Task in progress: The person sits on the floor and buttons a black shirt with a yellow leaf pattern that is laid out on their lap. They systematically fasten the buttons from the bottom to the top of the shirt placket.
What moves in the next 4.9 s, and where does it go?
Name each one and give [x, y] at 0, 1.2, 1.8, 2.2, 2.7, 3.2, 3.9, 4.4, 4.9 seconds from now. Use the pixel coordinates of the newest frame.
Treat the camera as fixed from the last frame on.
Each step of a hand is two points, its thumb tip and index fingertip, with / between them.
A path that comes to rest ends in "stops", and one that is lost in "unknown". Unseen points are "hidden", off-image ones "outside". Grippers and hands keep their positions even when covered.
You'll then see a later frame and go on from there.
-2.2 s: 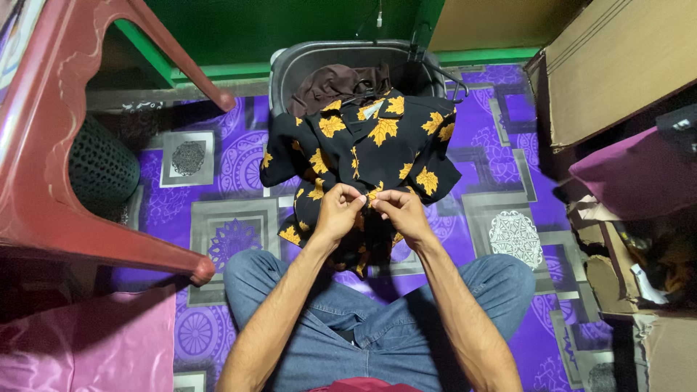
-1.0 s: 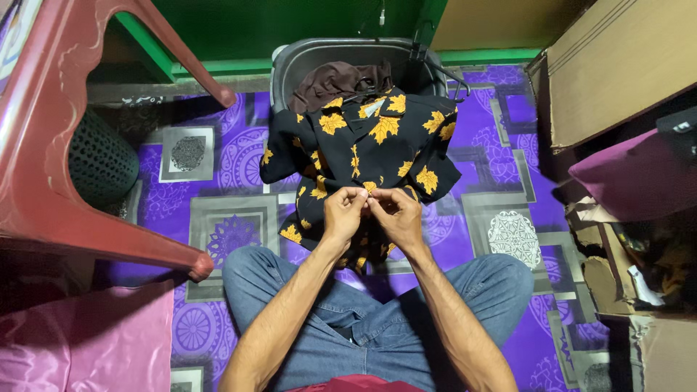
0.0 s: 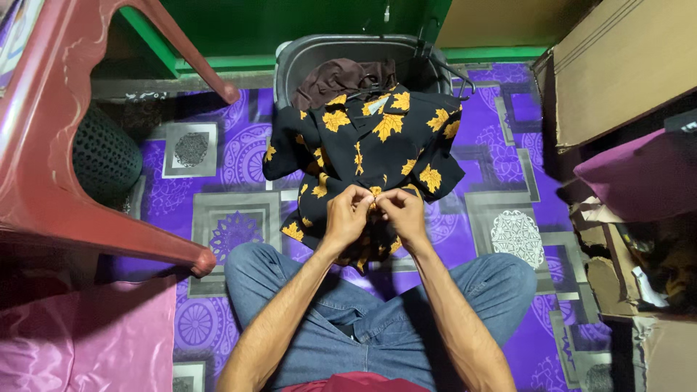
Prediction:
left hand: [369, 195]/[368, 196] [369, 198]/[356, 197] [367, 143]/[359, 145] [388, 171]/[379, 172] [375, 178]/[371, 173] [361, 176]/[357, 173] [360, 185]/[356, 183] [374, 195]/[373, 195] [380, 195]/[380, 194]
right hand: [378, 196]/[376, 199] [379, 201]/[378, 202] [386, 184]/[386, 180] [400, 172]/[392, 174] [389, 180]/[398, 167] [390, 186]/[392, 182] [389, 197]/[388, 193] [393, 195]/[389, 182] [388, 197]/[389, 187]

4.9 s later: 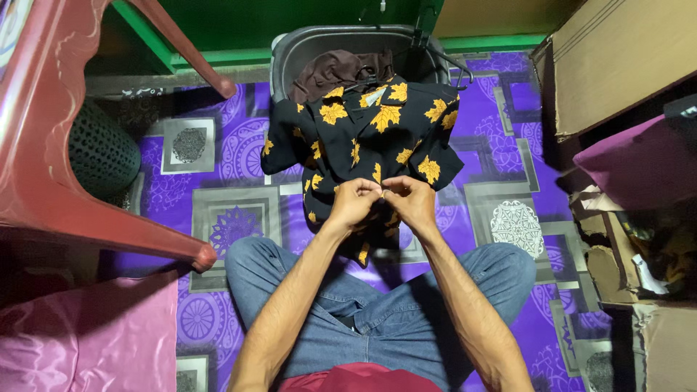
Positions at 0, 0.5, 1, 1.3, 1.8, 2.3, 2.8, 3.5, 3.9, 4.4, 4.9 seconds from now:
left hand: [378, 190]/[379, 190] [375, 187]/[376, 188] [381, 186]/[377, 181] [381, 188]/[380, 184] [381, 188]/[380, 183] [378, 189]/[378, 184] [377, 188]/[379, 185] [375, 188]/[375, 188] [377, 188]/[371, 186] [375, 189]/[376, 187] [372, 188]/[365, 185]

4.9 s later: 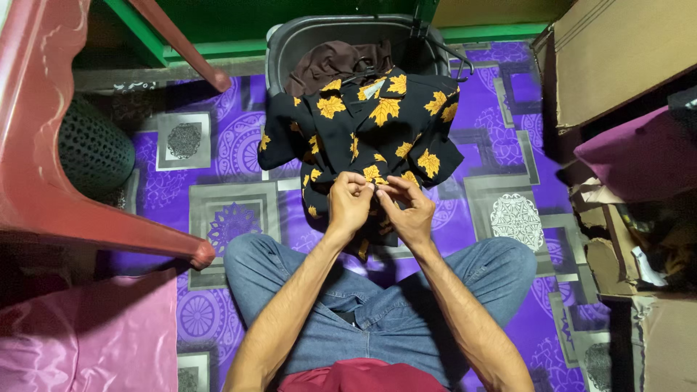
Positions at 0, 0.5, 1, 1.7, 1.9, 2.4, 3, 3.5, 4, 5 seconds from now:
black plastic hanger: [366, 74] [366, 74] [366, 74] [366, 74] [366, 74] [366, 74] [366, 74] [366, 74] [366, 74] [366, 59]
left hand: [370, 184]/[363, 182] [372, 190]/[363, 182] [376, 196]/[366, 189] [374, 197]/[362, 191] [373, 192]/[360, 190] [371, 187]/[359, 187] [374, 171]/[363, 170] [362, 181]/[361, 179] [362, 181]/[352, 169] [331, 112]/[319, 100]
right hand: [380, 195]/[388, 178] [381, 195]/[384, 180] [384, 201]/[380, 188] [382, 201]/[378, 190] [382, 197]/[382, 191] [380, 195]/[380, 190] [397, 160]/[396, 160] [399, 161]/[398, 165] [388, 182]/[391, 177] [420, 91]/[419, 78]

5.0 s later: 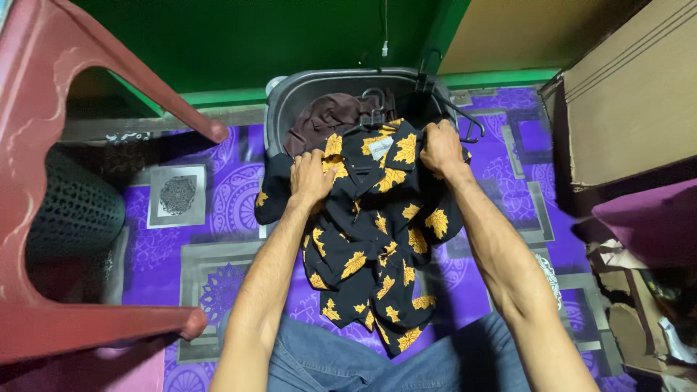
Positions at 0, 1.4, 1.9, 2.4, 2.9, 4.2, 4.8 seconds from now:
black shirt with yellow leaf pattern: [365, 223] [379, 266] [382, 270] [379, 279] [382, 261] [379, 252] [387, 254]
black plastic hanger: [374, 120] [413, 178] [396, 194] [382, 203] [330, 190] [430, 179] [432, 181]
left hand: [335, 169]/[322, 156] [348, 196]/[334, 193] [363, 249]/[354, 243] [363, 211]/[351, 195] [318, 191]/[311, 183] [364, 206]/[335, 196] [388, 232]/[375, 225]
right hand: [429, 146]/[429, 133] [463, 216]/[464, 207] [442, 221]/[447, 214] [447, 224]/[447, 211] [504, 215]/[501, 217] [442, 195]/[442, 183] [442, 200]/[437, 192]

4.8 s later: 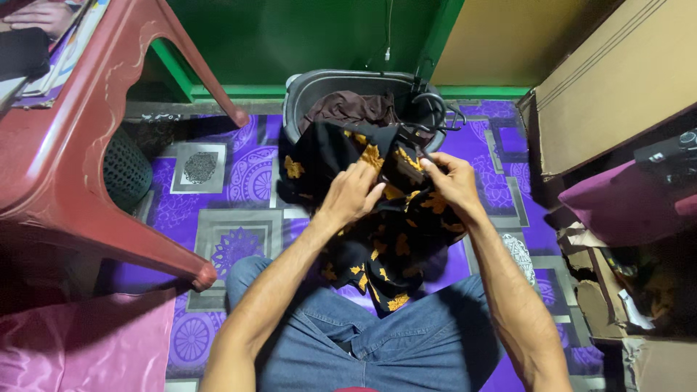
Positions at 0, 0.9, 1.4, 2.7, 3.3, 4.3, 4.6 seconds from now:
black plastic hanger: [415, 135] [404, 120] [389, 99] [416, 129] [420, 129] [391, 145] [390, 144]
left hand: [381, 185]/[371, 179] [333, 150]/[322, 154] [324, 142]/[314, 148] [405, 189]/[398, 184] [379, 184]/[381, 172] [413, 188]/[407, 183] [398, 191]/[397, 189]
right hand: [424, 162]/[421, 158] [451, 145]/[457, 133] [443, 154]/[437, 161] [427, 151]/[420, 155] [430, 150]/[427, 155] [436, 136]/[414, 147] [438, 139]/[426, 139]

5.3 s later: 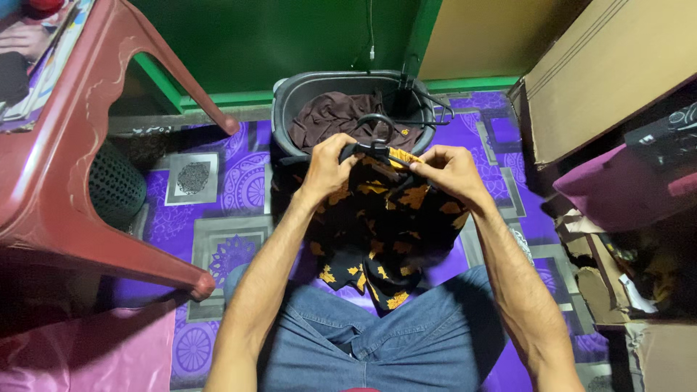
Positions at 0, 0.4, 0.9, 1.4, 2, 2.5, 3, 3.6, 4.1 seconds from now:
black shirt with yellow leaf pattern: [372, 218] [368, 213] [366, 208] [367, 209] [364, 218] [370, 221] [366, 216] [372, 201] [372, 205]
black plastic hanger: [374, 151] [357, 142] [338, 135] [352, 141] [361, 152] [389, 166] [404, 157] [409, 138] [412, 135]
left hand: [353, 155]/[354, 144] [345, 149]/[338, 140] [328, 142]/[322, 137] [340, 149]/[333, 139] [345, 157]/[343, 147] [351, 183]/[336, 167] [352, 182]/[340, 174] [366, 178]/[351, 184] [346, 161]/[331, 157]
right hand: [416, 167]/[417, 162] [421, 172]/[421, 154] [439, 175]/[441, 170] [414, 155]/[423, 133] [392, 158]/[398, 139] [395, 139]/[395, 149] [421, 122]/[416, 142] [437, 104]/[427, 126] [435, 105]/[430, 126]

